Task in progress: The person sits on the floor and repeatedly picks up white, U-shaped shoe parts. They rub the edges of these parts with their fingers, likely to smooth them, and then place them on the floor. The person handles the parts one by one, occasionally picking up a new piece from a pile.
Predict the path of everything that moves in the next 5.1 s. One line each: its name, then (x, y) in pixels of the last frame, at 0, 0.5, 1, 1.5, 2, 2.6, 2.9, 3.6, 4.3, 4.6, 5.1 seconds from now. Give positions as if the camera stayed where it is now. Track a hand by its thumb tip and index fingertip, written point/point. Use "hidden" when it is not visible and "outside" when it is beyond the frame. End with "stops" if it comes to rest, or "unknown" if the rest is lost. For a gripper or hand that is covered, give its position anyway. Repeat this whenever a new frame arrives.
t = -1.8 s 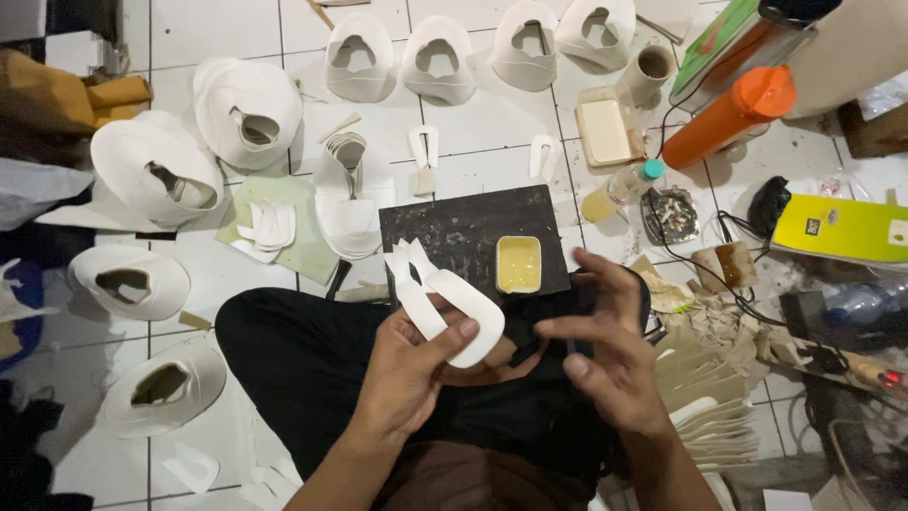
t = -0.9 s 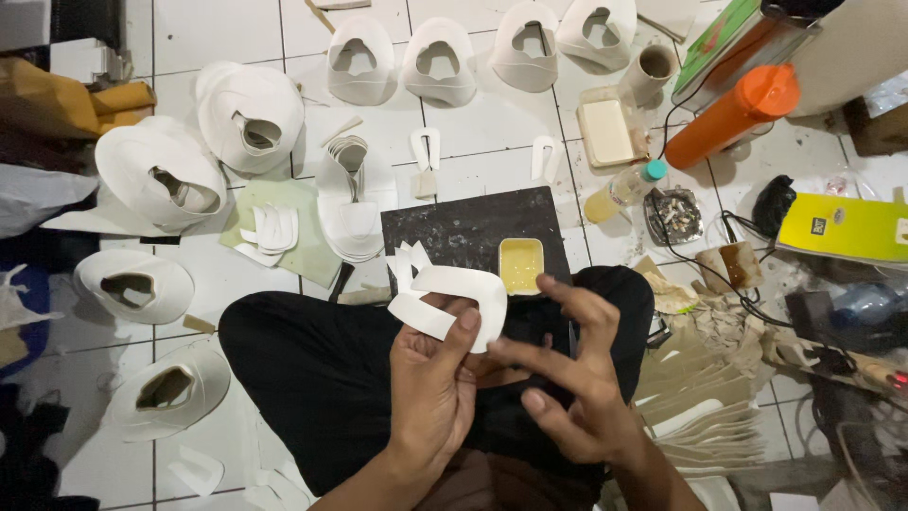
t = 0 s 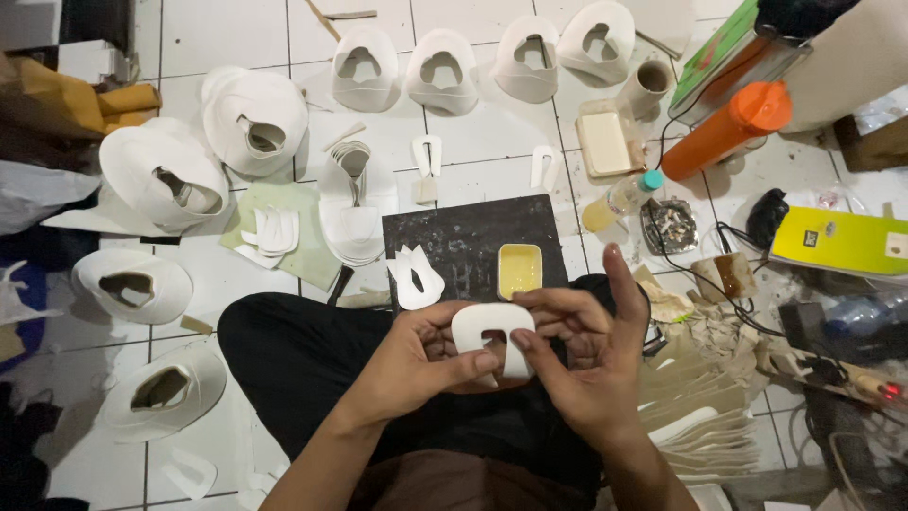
white U-shaped shoe part: (492, 335) (481, 384) (487, 390) (478, 370) (460, 333) (436, 327) (441, 330) (460, 336) (440, 308) (443, 299) (443, 158)
left hand: (494, 362)/(504, 320) (497, 373)/(507, 363) (504, 383)/(515, 374) (496, 353)/(505, 349) (463, 318)/(469, 314) (455, 333)/(451, 322) (458, 338)/(454, 322) (476, 340)/(475, 325) (451, 301)/(447, 299) (457, 293)/(451, 286) (449, 144)/(448, 140)
right hand: (520, 336)/(617, 251) (533, 361)/(504, 354) (546, 351)/(501, 356) (559, 353)/(520, 356) (586, 351)/(554, 340) (514, 291)/(520, 276) (528, 313)/(546, 318) (526, 367)/(490, 328) (526, 419)/(501, 373) (527, 423)/(497, 374) (638, 349)/(635, 319)

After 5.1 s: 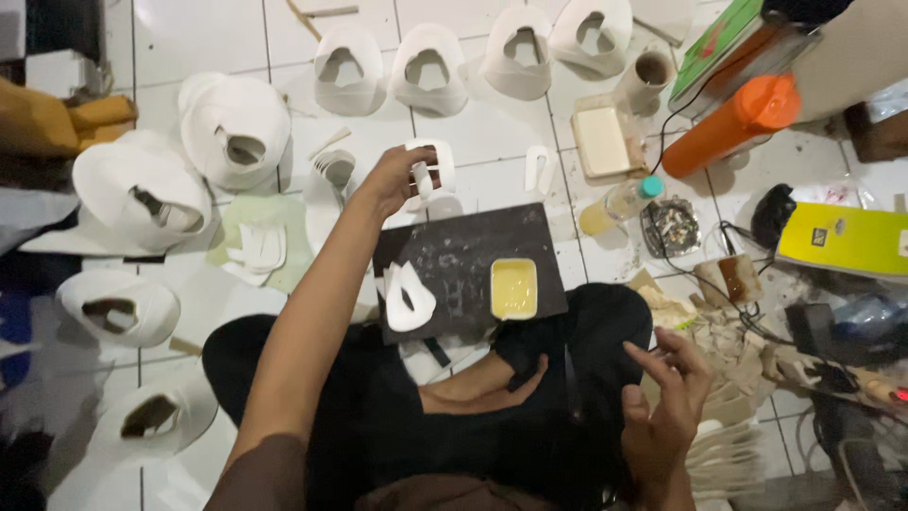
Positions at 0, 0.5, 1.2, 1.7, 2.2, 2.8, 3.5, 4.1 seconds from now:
white U-shaped shoe part: (430, 168) (453, 156) stops
white U-shaped shoe part: (539, 168) (539, 168) (539, 168) (539, 168) (539, 168) (541, 164) (675, 292) hidden
left hand: (435, 154)/(435, 150) (453, 137)/(423, 146) (464, 301)/(468, 256) (511, 329)/(492, 260) (489, 329)/(461, 261) (394, 351)/(400, 331) (397, 301)/(361, 278) (403, 304)/(377, 296)
right hand: (637, 382)/(634, 348) (653, 349)/(658, 325) (542, 309)/(536, 273) (540, 315)/(528, 301) (525, 168)/(544, 144) (525, 184)/(563, 142) (663, 305)/(685, 285) (564, 297)/(582, 243)

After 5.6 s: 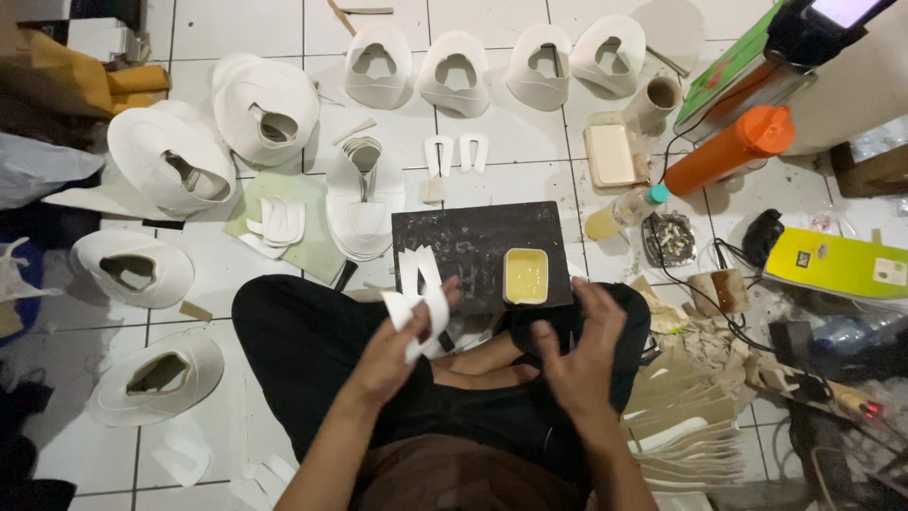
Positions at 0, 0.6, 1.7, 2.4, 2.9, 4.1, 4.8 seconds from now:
white U-shaped shoe part: (421, 319) (463, 346) (487, 371) (486, 347) (485, 355) (481, 342) (473, 321)
left hand: (426, 304)/(450, 280) (472, 331)/(489, 319) (505, 348)/(505, 350) (491, 312)/(496, 301) (499, 344)/(492, 362) (495, 346)/(499, 334) (488, 322)/(484, 307)
right hand: (539, 323)/(576, 281) (491, 366)/(541, 302) (562, 362)/(546, 330) (519, 376)/(534, 352) (531, 387)/(518, 342) (545, 379)/(526, 344) (532, 382)/(512, 364)

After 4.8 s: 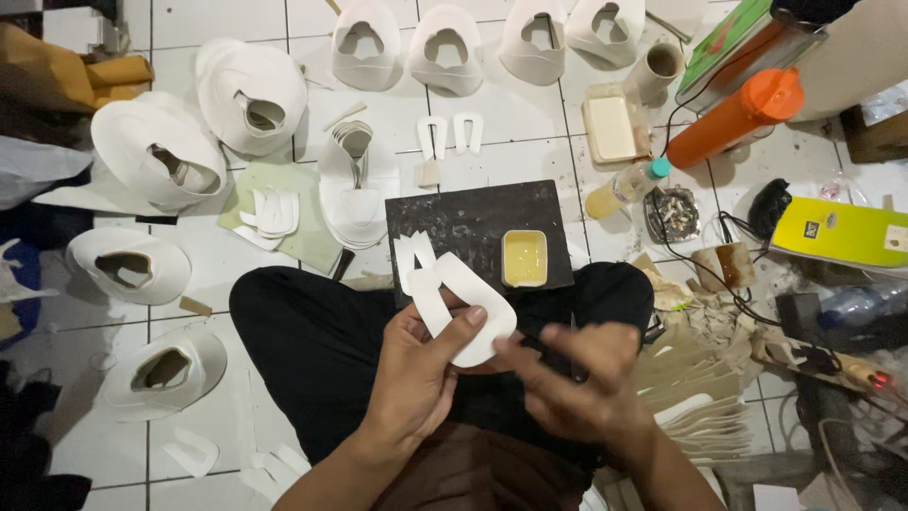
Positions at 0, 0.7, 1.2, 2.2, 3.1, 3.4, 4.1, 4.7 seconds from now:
white U-shaped shoe part: (464, 312) (478, 358) (460, 323) (479, 373) (487, 363) (488, 364) (459, 318) (447, 322)
left hand: (479, 312)/(475, 296) (460, 379)/(475, 273) (476, 324)/(472, 310) (495, 370)/(510, 364) (498, 349)/(493, 343) (496, 353)/(492, 339) (455, 299)/(458, 291) (464, 320)/(464, 324)
right hand: (526, 371)/(505, 354) (515, 355)/(578, 267) (506, 281)/(523, 255) (541, 372)/(505, 353) (575, 383)/(526, 358) (584, 375)/(546, 350) (590, 304)/(588, 262) (531, 280)/(533, 271)

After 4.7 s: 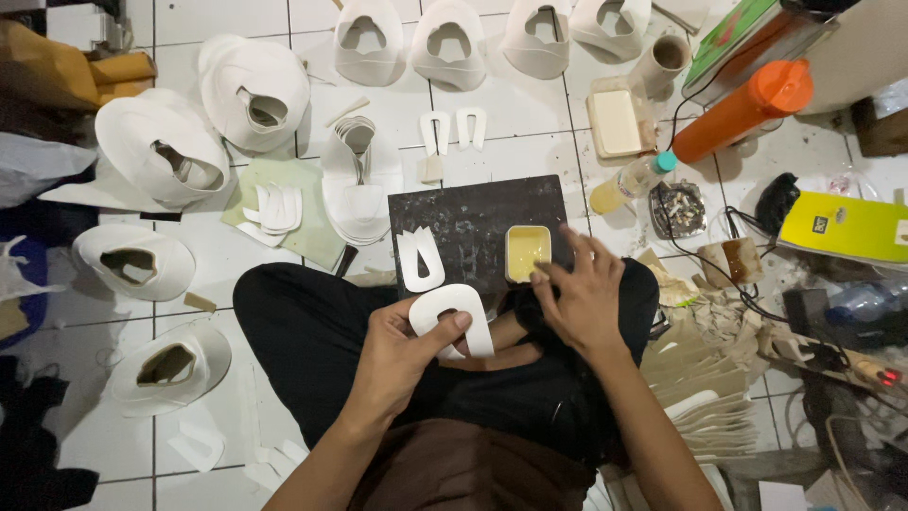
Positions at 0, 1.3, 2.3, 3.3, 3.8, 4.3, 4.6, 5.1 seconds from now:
white U-shaped shoe part: (451, 318) (473, 321) (465, 304) (447, 261) (514, 206) (515, 124) (505, 130) (505, 130)
left hand: (468, 316)/(468, 320) (490, 313)/(487, 308) (488, 313)/(487, 303) (471, 266)/(461, 260) (524, 267)/(494, 233) (381, 294)/(370, 281) (382, 278)/(381, 282) (443, 287)/(429, 264)
right hand: (536, 276)/(538, 267) (510, 364)/(524, 325) (552, 358)/(517, 332) (570, 354)/(531, 340) (512, 200)/(561, 133) (515, 107)/(538, 80) (531, 125)/(573, 102) (505, 290)/(523, 256)

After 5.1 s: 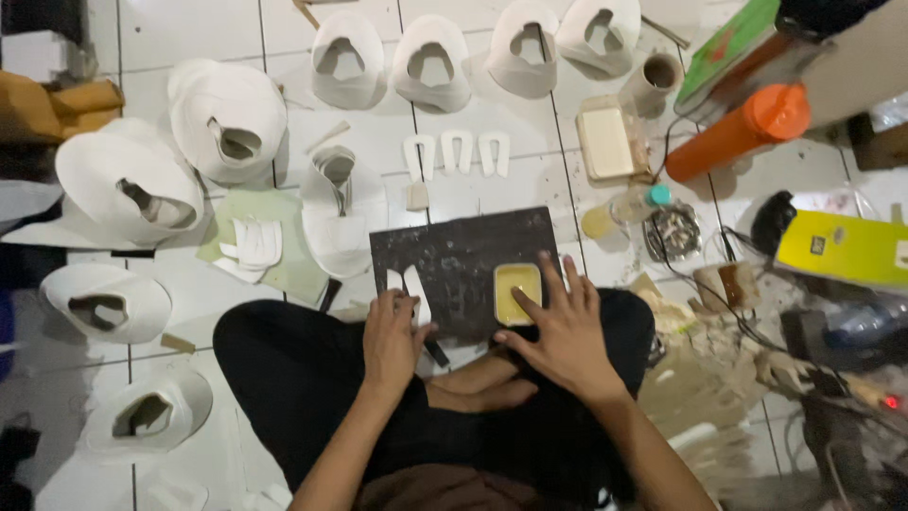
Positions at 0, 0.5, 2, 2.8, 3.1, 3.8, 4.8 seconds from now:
white U-shaped shoe part: (409, 295) (383, 294) (462, 454) (467, 463) (466, 458) (462, 448) (461, 429)
left hand: (432, 325)/(418, 301) (375, 297)/(369, 289) (471, 433)/(469, 420) (482, 440)/(483, 429) (474, 425)/(477, 411) (476, 434)/(474, 440) (476, 428)/(481, 411)
right hand: (497, 334)/(514, 297) (517, 321)/(522, 299) (509, 449)/(536, 392) (526, 448)/(512, 405) (537, 473)/(496, 427) (508, 486)/(493, 436) (529, 492)/(494, 432)

